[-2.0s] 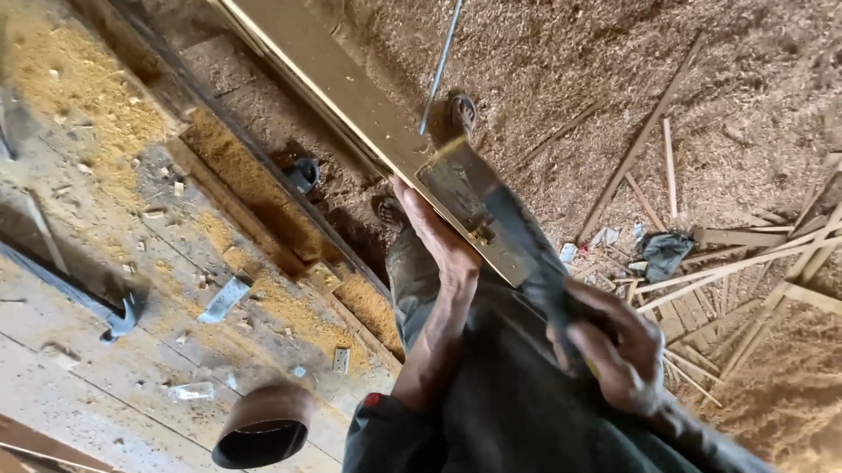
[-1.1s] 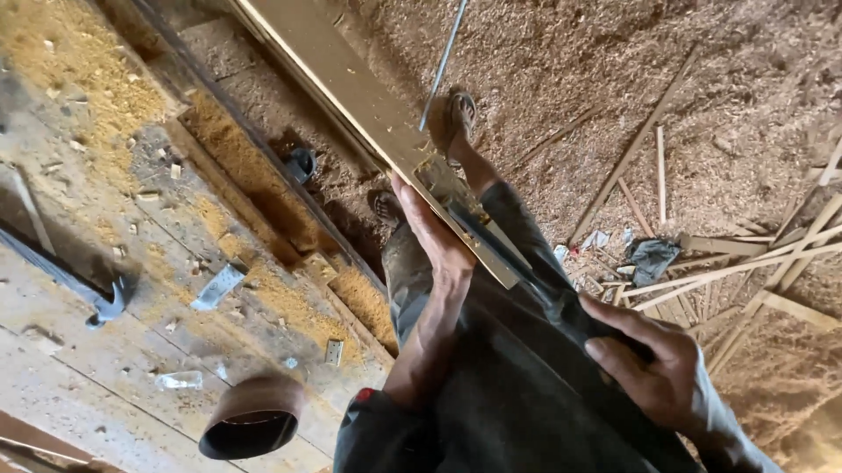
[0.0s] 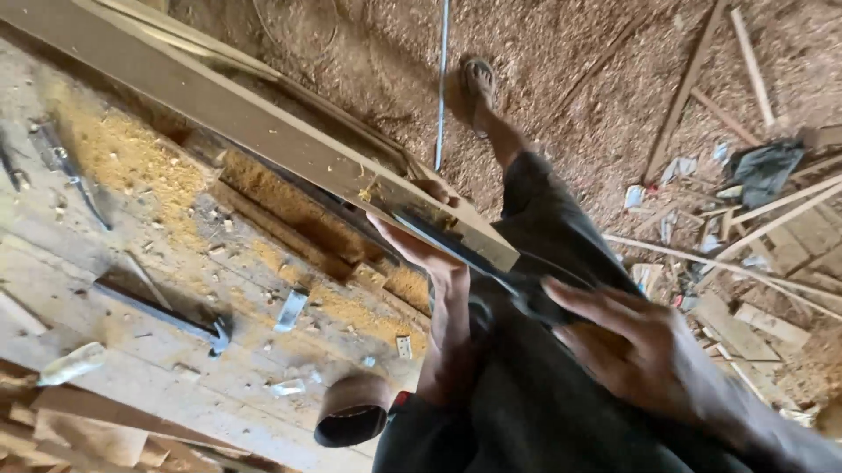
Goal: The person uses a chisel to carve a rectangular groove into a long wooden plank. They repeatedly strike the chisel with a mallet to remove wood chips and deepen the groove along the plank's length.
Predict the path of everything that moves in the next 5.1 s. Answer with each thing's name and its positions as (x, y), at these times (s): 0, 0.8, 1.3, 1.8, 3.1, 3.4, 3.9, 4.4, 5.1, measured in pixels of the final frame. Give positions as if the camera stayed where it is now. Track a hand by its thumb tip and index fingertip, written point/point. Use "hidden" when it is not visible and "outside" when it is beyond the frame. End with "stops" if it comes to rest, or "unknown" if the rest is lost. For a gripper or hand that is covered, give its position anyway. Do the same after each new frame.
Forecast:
chisel with black and yellow handle: (510, 282) (509, 282) (479, 251) (502, 263) (579, 130) (454, 17) outside (299, 191) (165, 194)
long wooden plank frame with grooves: (210, 99) (226, 106) (212, 90) (258, 108) (230, 172) (246, 147) (171, 250) (158, 100) (186, 167)
left hand: (446, 214)/(387, 198) (412, 223)/(357, 214) (446, 184)/(371, 174) (441, 196)/(391, 175) (449, 288)/(341, 267) (445, 292)/(396, 304) (410, 325)/(394, 326) (467, 275)/(447, 274) (457, 307)/(428, 299)
right hand: (562, 336)/(550, 283) (563, 333)/(552, 278) (526, 304)/(519, 247) (548, 315)/(537, 259) (586, 151)/(590, 151) (481, 29)/(474, 42) outside (256, 106)/(240, 177) (50, 137)/(111, 196)

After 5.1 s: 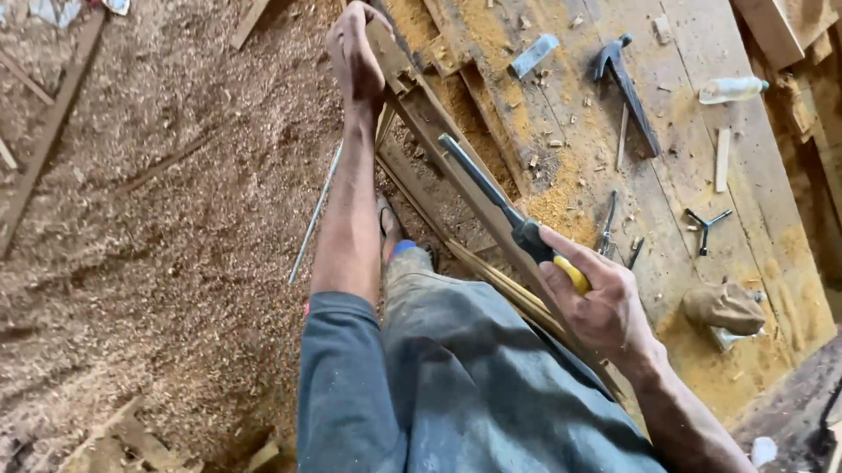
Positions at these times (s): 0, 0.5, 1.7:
chisel with black and yellow handle: (516, 219) (502, 199) (541, 204)
long wooden plank frame with grooves: (507, 223) (495, 216) (501, 189)
left hand: (352, 14)/(380, 31) (343, 18)/(346, 1) (378, 10)/(393, 34)
right hand: (543, 272)/(543, 230) (533, 253)/(535, 211) (562, 242)/(566, 206)

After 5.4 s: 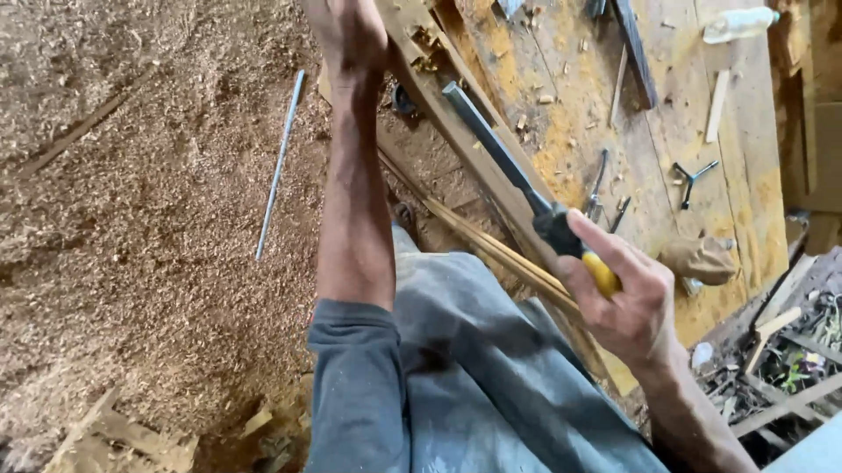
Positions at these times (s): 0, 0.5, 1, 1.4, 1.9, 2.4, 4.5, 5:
chisel with black and yellow handle: (539, 205) (516, 189) (510, 180) (520, 205) (519, 227) (513, 211) hidden (580, 309)
long wooden plank frame with grooves: hidden hidden hidden (492, 181) (514, 199) (498, 213) hidden (504, 278)
right hand: (563, 254)/(572, 212) (547, 251)/(557, 205) (541, 246)/(551, 200) (543, 261)/(554, 214) (547, 289)/(555, 240) (536, 270)/(543, 215) unknown

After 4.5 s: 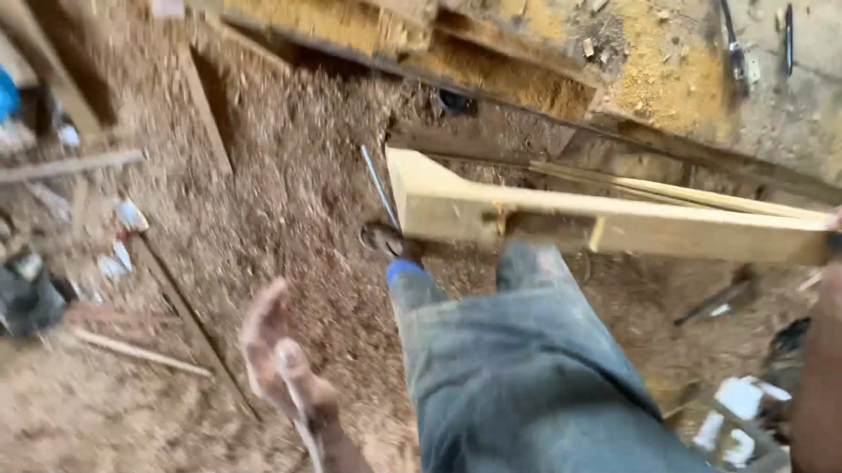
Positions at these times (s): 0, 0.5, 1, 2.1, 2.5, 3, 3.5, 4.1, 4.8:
chisel with black and yellow handle: hidden (813, 233) outside (391, 375) (425, 382) (397, 375) (411, 393) (423, 375) (346, 370)
long wooden plank frame with grooves: hidden (687, 246) (772, 203) (631, 272) (651, 315) (638, 324) (645, 326) (651, 335) (628, 323)
left hand: (281, 347)/(271, 300) (513, 289)/(512, 221) (543, 159)/(542, 148) (494, 250)/(492, 251) (473, 286)/(511, 272) (437, 294)/(495, 287) (438, 300)/(494, 292) (444, 310)/(498, 303) (453, 309)/(499, 299)

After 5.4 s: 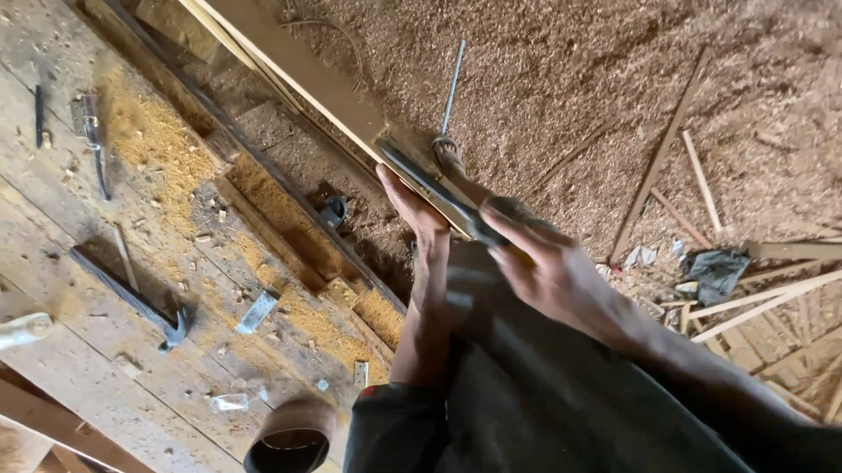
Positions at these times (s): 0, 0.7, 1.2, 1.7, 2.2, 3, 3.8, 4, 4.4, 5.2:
chisel with black and yellow handle: (470, 217) (504, 233) (493, 224) (427, 160) outside outside outside outside outside outside
long wooden plank frame with grooves: (303, 72) (298, 80) (303, 78) (255, 135) (256, 122) (231, 122) (235, 108) (269, 155) (267, 135) (261, 146)
left hand: (432, 167)/(401, 152) (425, 168)/(390, 156) (383, 161)/(405, 146) (385, 209)/(307, 203) (373, 213)/(329, 256) (340, 207)/(396, 231) (194, 72)/(182, 96) (204, 110)/(220, 144) (196, 77)/(214, 113) (249, 124)/(274, 158)
right hand: (495, 253)/(484, 213) (540, 286)/(525, 235) (536, 262)/(524, 222) (462, 211)/(452, 157) outside outside unknown

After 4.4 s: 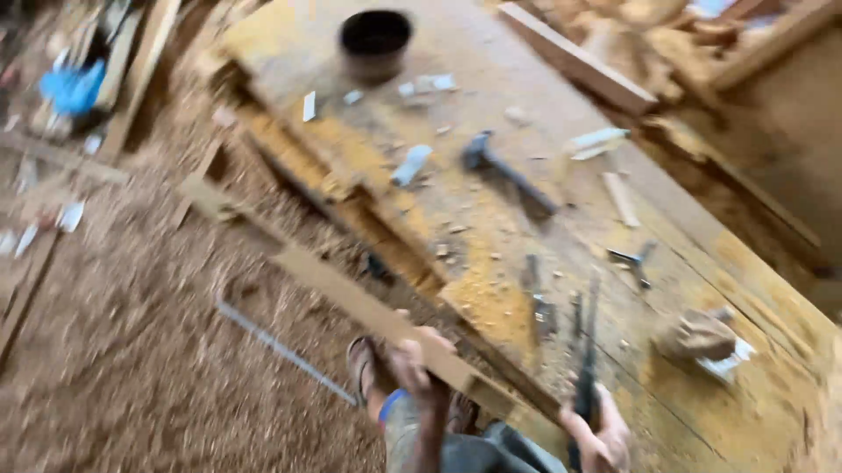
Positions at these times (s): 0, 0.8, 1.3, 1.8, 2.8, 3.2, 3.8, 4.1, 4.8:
chisel with black and yellow handle: (585, 374) (591, 467) (570, 444) (559, 442) (593, 450) (604, 457) (602, 435) (605, 452) (593, 450)
long wooden plank frame with grooves: (362, 305) (374, 295) (410, 298) (413, 306) (421, 308) (432, 310) (432, 299) (428, 311) (420, 313)
left hand: (411, 343)/(409, 316) (376, 312)/(370, 286) (387, 312)/(376, 280) (391, 315)/(378, 285) (399, 314)/(385, 289) (397, 323)/(379, 292) (395, 314)/(390, 279) (396, 322)/(387, 286) (388, 315)/(378, 284)
right hand: (570, 406)/(573, 394) outside/(622, 471) outside/(604, 453) outside/(586, 441) outside/(626, 455) outside/(642, 469) outside/(641, 449) outside/(638, 458) outside/(621, 454)

